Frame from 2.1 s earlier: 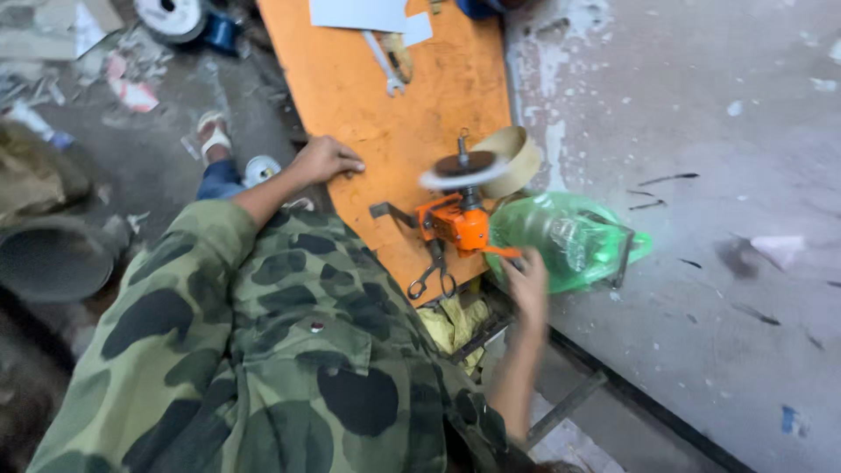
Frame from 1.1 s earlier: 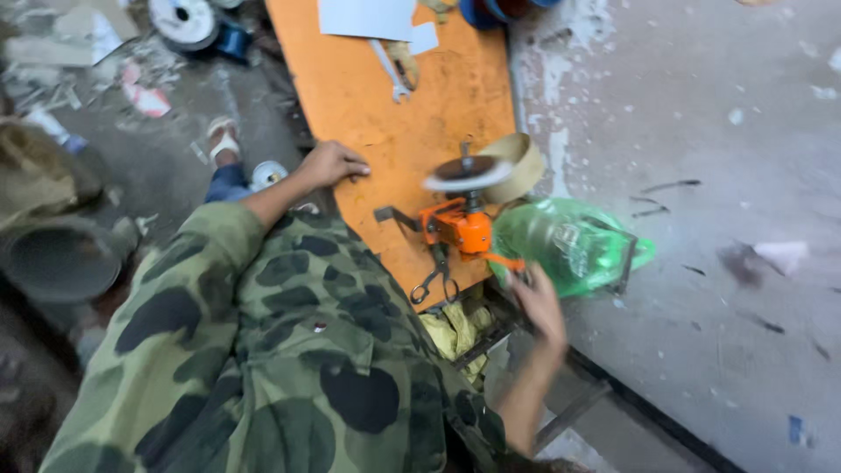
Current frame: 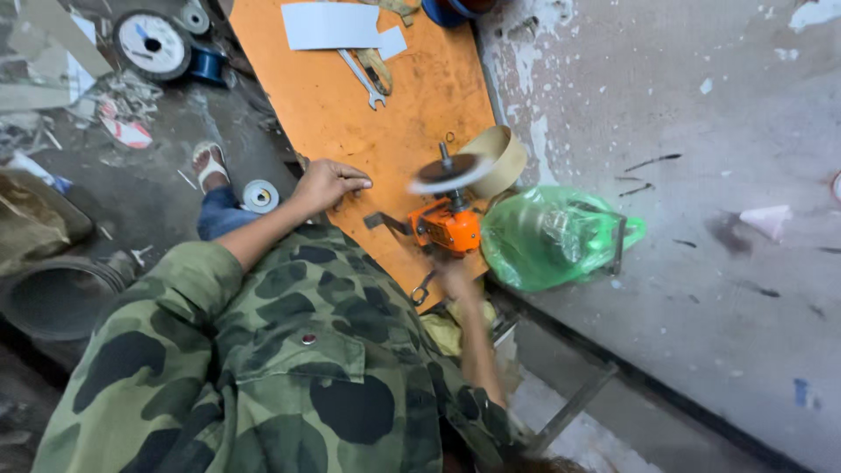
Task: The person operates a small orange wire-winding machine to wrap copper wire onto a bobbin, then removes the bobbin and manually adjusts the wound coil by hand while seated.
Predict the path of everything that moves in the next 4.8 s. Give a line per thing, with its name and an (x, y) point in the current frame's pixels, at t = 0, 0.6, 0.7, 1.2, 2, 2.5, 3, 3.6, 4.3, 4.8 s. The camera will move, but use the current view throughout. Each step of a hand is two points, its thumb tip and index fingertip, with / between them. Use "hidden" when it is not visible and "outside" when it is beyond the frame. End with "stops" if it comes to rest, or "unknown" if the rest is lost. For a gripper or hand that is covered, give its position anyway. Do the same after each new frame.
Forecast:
orange winder crank with black grip: (444, 259) (480, 249) (427, 264) (496, 248) (430, 271) (488, 237) (435, 274) (427, 259) (426, 265) (493, 267)
bobbin with brown and white plates: (449, 173) (447, 172) (449, 172) (448, 173) (448, 170) (446, 161) (445, 157) (449, 166) stops
right hand: (453, 279)/(448, 275) (454, 277)/(453, 270) (441, 300)/(437, 290) (466, 280)/(466, 269) (448, 313)/(441, 297) (451, 274)/(450, 262) (447, 305)/(439, 292) (434, 301)/(431, 287) (429, 300)/(427, 285) (472, 291)/(468, 274)

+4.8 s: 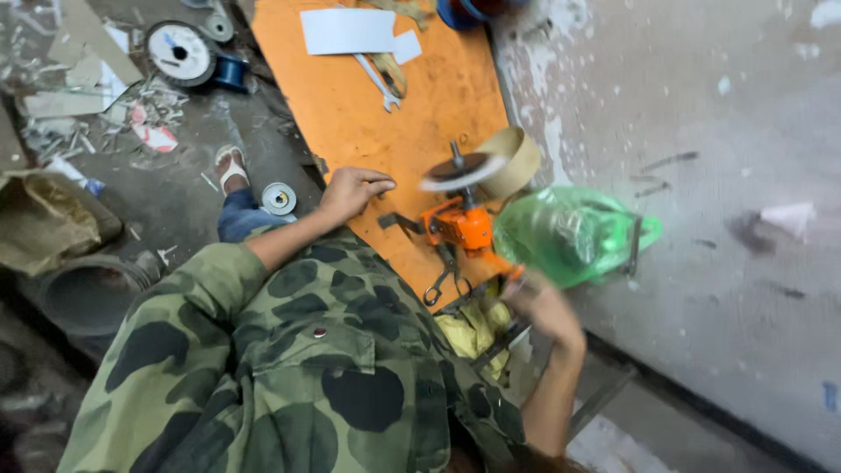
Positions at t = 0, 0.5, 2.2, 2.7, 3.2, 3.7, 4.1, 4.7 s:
orange winder crank with black grip: (507, 268) (457, 254) (507, 241) (450, 274) (520, 253) (472, 249) (514, 261) (475, 244)
right hand: (486, 291)/(482, 275) (475, 279)/(476, 276) (492, 269)/(491, 259) (463, 305)/(458, 299) (486, 271)/(486, 266) (464, 251)/(471, 249) (506, 277)/(509, 268) (468, 234)/(470, 216)

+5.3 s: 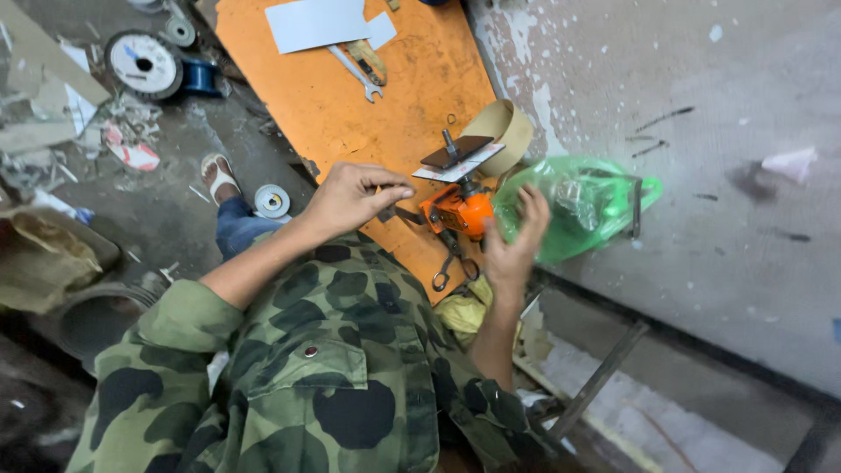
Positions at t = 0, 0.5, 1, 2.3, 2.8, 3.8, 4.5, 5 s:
metal scissors: (453, 259) (453, 259) (453, 259) (467, 263) (459, 261) (420, 272) (405, 258) (448, 253)
left hand: (406, 192)/(408, 188) (456, 119)/(457, 111) (409, 110)/(406, 106) (390, 120)/(387, 129) (410, 97)/(416, 91) (351, 158)/(348, 155) (323, 175)/(320, 175) (417, 192)/(416, 197)
right hand: (482, 215)/(520, 190) (430, 179)/(492, 142) (428, 181)/(491, 145) (451, 260)/(466, 252) (444, 275)/(469, 253) (410, 300)/(423, 269) (399, 286)/(411, 254) (436, 261)/(452, 238)

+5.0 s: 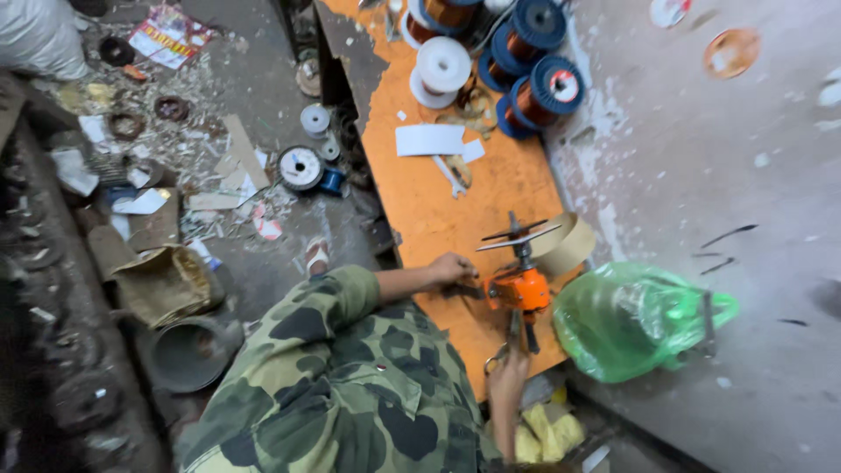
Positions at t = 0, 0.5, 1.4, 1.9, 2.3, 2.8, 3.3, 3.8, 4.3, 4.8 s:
bobbin with brown and white plates: (518, 236) (518, 236) (518, 236) (518, 236) (518, 236) (518, 236) (518, 236) (532, 233) (533, 232) (543, 233)
left hand: (488, 271)/(486, 277) (497, 272)/(499, 278) (505, 274)/(507, 286) (484, 300)/(482, 303) (488, 306)/(479, 306) (458, 335)/(462, 324) (447, 267)/(448, 260) (491, 226)/(487, 230) (468, 220)/(464, 194) (530, 251)/(546, 218)
right hand: (495, 344)/(515, 326) (493, 276)/(507, 265) (483, 265)/(489, 260) (448, 293)/(433, 288) (471, 306)/(466, 309) (471, 290)/(464, 284) (570, 315)/(570, 309) (552, 245)/(560, 235) (516, 247)/(543, 232) (517, 266)/(548, 243)

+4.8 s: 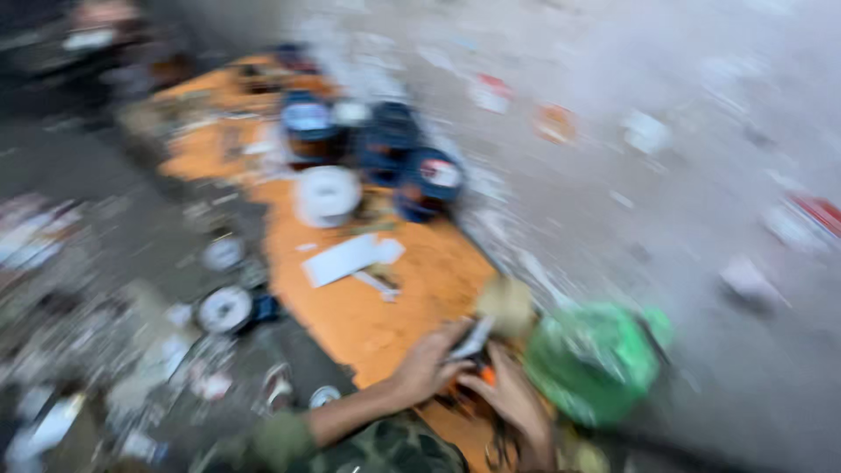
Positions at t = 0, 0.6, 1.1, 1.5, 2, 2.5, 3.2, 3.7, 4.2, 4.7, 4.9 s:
left hand: (467, 367)/(468, 325) (459, 366)/(464, 328) (463, 363)/(466, 325) (464, 361)/(468, 323) (465, 356)/(459, 314) (445, 358)/(445, 329) (459, 317)/(463, 302) (463, 326)/(460, 302) (457, 318)/(459, 296) stops
right hand: (463, 376)/(481, 337) (469, 371)/(474, 354) (469, 373)/(469, 357) (472, 359)/(485, 335) (468, 357)/(476, 314) (455, 359)/(466, 318) (451, 344)/(461, 322) stops

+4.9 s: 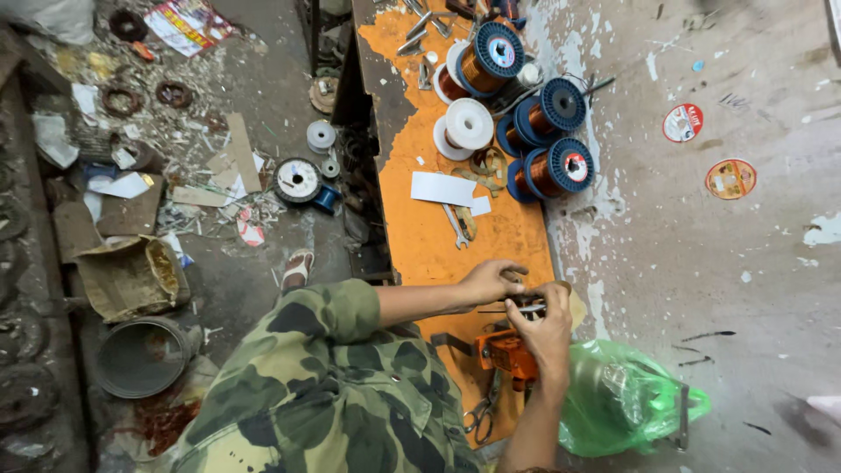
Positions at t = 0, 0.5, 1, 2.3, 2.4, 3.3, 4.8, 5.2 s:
left hand: (528, 288)/(535, 271) (532, 286)/(539, 275) (539, 279)/(540, 268) (540, 275)/(542, 268) (540, 272)/(546, 264) (540, 274)/(545, 265) (540, 271)/(547, 267) (539, 267)/(546, 266)
right hand: (510, 304)/(531, 294) (538, 314)/(535, 289) stops

